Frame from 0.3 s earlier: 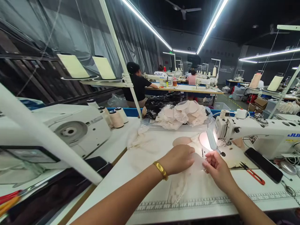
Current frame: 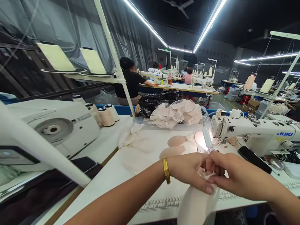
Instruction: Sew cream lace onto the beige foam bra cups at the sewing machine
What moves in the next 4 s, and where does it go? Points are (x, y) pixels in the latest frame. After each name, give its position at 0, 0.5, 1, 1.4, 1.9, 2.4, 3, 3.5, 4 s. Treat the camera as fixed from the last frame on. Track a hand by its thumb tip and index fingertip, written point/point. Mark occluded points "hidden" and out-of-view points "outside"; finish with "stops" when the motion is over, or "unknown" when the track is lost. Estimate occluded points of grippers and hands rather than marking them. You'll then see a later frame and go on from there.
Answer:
cream lace and sheer fabric cup piece: (198, 201) (199, 150) (205, 159) (207, 160) (208, 161) (205, 162) (204, 160) (194, 151) (203, 174)
left hand: (215, 199)/(211, 180) (190, 152)/(190, 157) (200, 162)/(199, 167) (203, 159)/(201, 165) (204, 159)/(205, 164) (204, 158)/(204, 159) (204, 153)/(203, 154) (205, 176)/(211, 169) (188, 158)/(190, 160)
right hand: (213, 179)/(211, 175) (213, 153)/(204, 153) unknown

